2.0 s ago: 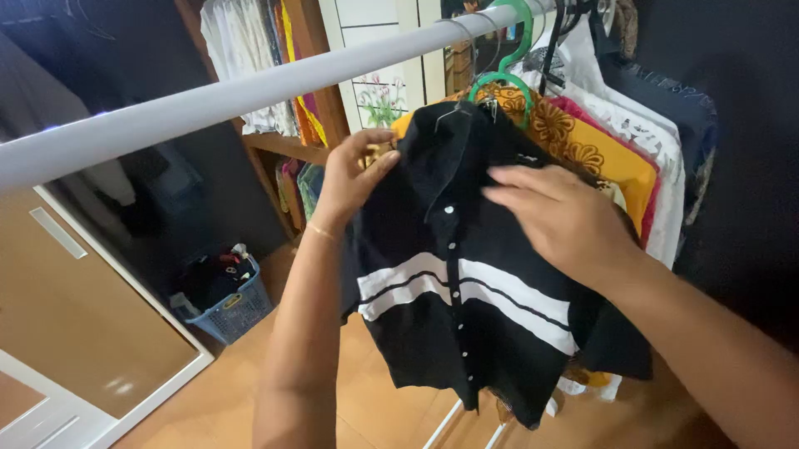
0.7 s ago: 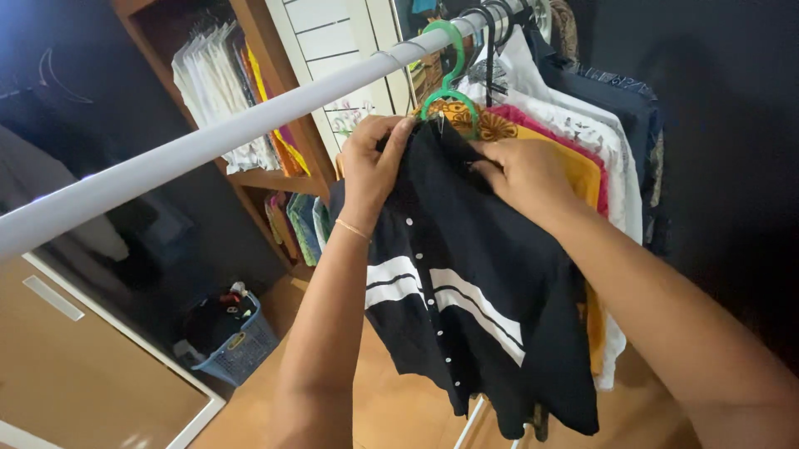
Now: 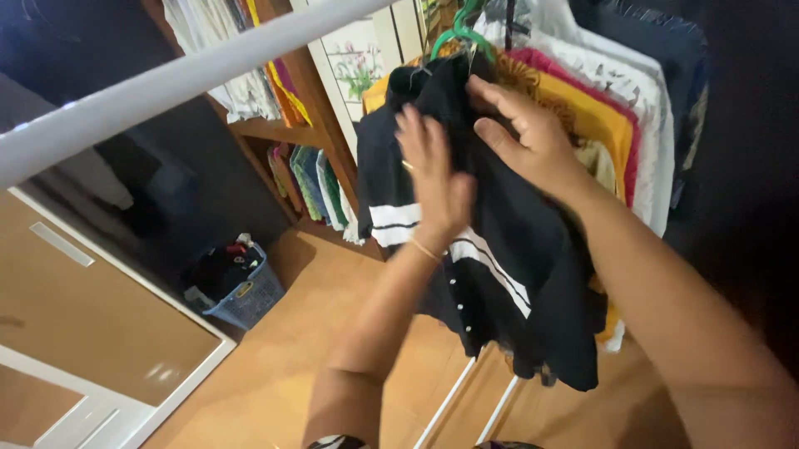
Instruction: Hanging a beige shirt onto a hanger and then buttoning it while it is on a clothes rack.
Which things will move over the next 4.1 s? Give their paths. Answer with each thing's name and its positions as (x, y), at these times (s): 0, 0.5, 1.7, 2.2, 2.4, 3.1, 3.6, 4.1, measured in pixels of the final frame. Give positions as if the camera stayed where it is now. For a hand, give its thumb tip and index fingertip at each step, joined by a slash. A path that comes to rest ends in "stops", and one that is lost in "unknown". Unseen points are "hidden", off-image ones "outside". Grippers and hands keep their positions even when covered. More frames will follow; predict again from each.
black shirt with white stripes: (481, 218) (484, 214) (496, 232) hidden hidden hidden hidden hidden
left hand: (465, 172)/(435, 121) (532, 307)/(516, 265) unknown
right hand: (485, 120)/(471, 85) (484, 251)/(466, 268) outside outside outside outside outside outside

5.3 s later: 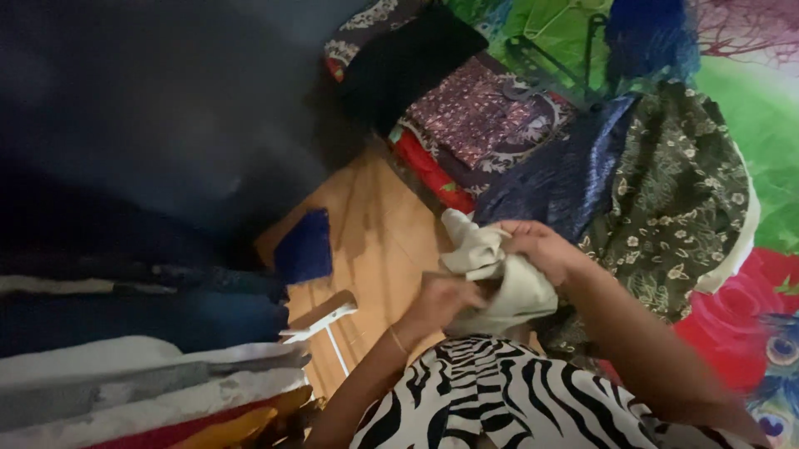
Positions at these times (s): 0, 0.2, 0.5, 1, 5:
beige short-sleeved shirt: (499, 274) (477, 281) (459, 271) (389, 274) (401, 198)
left hand: (473, 294)/(475, 299) (434, 277)/(425, 236) (380, 245)/(379, 213) (316, 277)/(317, 256) (369, 217)/(347, 188)
right hand: (502, 255)/(480, 236) (481, 247)/(455, 231) (491, 222)/(467, 204) (431, 259)/(417, 253) (594, 88)/(585, 90)

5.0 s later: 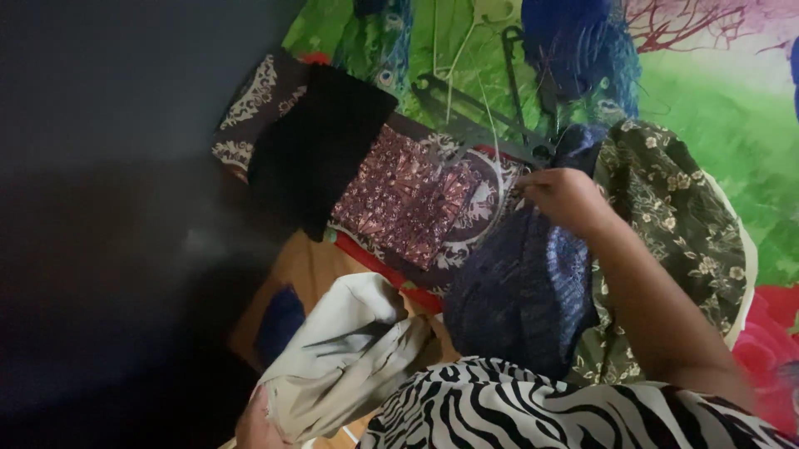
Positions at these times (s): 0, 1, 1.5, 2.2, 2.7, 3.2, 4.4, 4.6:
beige short-sleeved shirt: (343, 355) (273, 406) outside outside outside outside outside outside
thin wire hanger: (489, 147) (407, 388) outside outside outside outside outside outside
left hand: (306, 422)/(271, 381) (171, 440)/(187, 416) outside outside outside outside outside outside

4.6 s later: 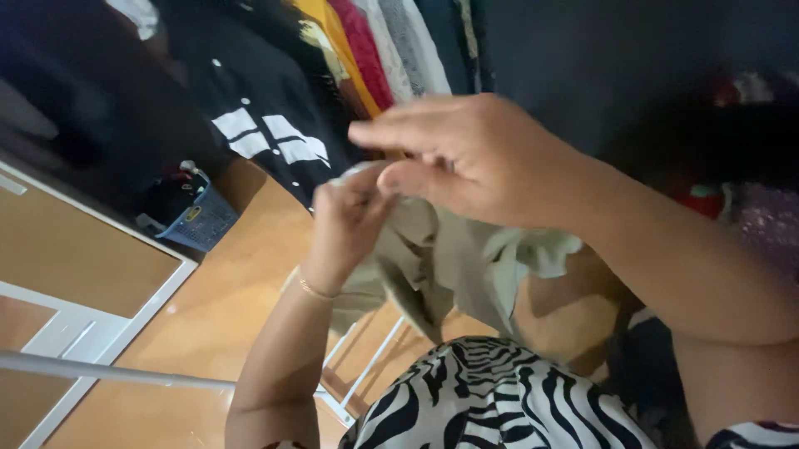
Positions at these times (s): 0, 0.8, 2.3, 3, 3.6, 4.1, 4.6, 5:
beige short-sleeved shirt: (437, 256) (489, 268) (389, 178) (355, 144) (349, 105) (380, 117) (358, 121) (342, 116)
thin wire hanger: (367, 167) (477, 123) outside outside outside outside outside outside
left hand: (397, 185)/(399, 180) (353, 231)/(333, 187) (206, 28)/(219, 41) (168, 9)/outside (241, 119)/(234, 98) (287, 88)/(215, 63) outside (116, 41)/(86, 13)
right hand: (387, 189)/(356, 149) (471, 42)/(467, 40) outside outside (272, 331)/(239, 317) (306, 125)/(299, 100) (364, 66)/outside (470, 51)/(476, 7)

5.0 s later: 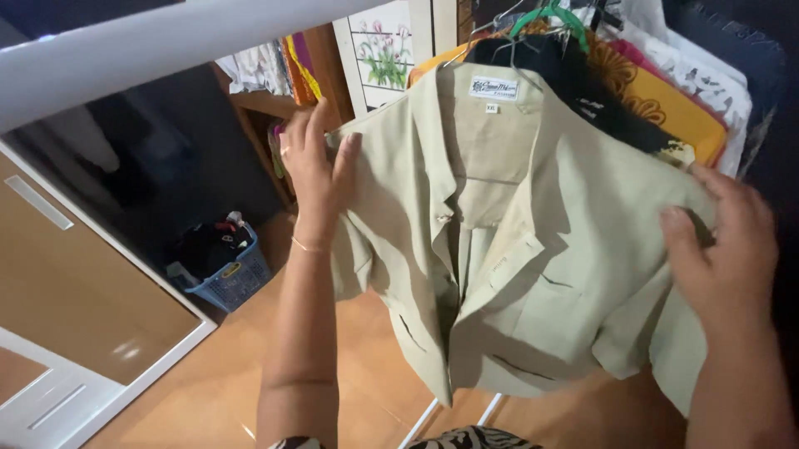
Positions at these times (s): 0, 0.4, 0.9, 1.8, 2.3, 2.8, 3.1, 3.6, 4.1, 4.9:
beige short-sleeved shirt: (512, 231) (518, 227) (525, 240) (527, 248) (525, 252) (525, 253) (533, 249) (527, 248) (537, 253) (528, 257)
thin wire hanger: (499, 47) (518, 68) stops
left hand: (355, 135)/(338, 109) (372, 188)/(349, 174) (453, 235)/(447, 218) (473, 240)/(466, 234) (479, 246)/(477, 240) (476, 244)/(475, 234) (483, 249)/(475, 235) (474, 244)/(474, 237) (478, 245)/(480, 242) (466, 248)/(451, 231)
right hand: (673, 209)/(691, 171) (633, 235)/(646, 214) (510, 265)/(522, 255) (487, 249)/(488, 248) (490, 246)/(489, 246) (485, 252)/(490, 244) (486, 246)/(487, 246) (489, 252)/(492, 248) (487, 251)/(485, 249) (486, 261)/(492, 255)

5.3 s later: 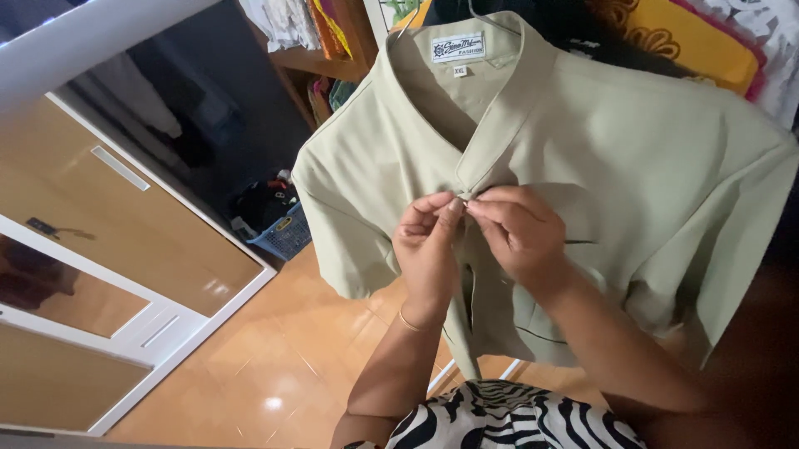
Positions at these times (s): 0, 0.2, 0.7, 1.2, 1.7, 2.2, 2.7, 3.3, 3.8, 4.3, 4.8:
beige short-sleeved shirt: (518, 193) (521, 200) (526, 197) (526, 196) (518, 188) (509, 197) (517, 192) (497, 179) (531, 184) (522, 189) (523, 193)
left hand: (456, 203)/(446, 195) (455, 203)/(443, 194) (469, 204)/(455, 202) (477, 206)/(457, 186) (476, 229)/(468, 216) (469, 231)/(462, 226) (465, 244)/(468, 246) (460, 244)/(460, 239) (464, 244)/(464, 241) (462, 251)/(465, 249) (472, 251)/(475, 250)
right hand: (471, 207)/(469, 204) (471, 207)/(475, 206) (477, 208)/(479, 204) (469, 230)/(495, 205) (498, 223)/(495, 221) (493, 240)/(499, 237) (486, 244)/(485, 241) (483, 244)/(485, 241) (502, 245)/(506, 246) (483, 248)/(491, 248) (488, 248)/(497, 248)

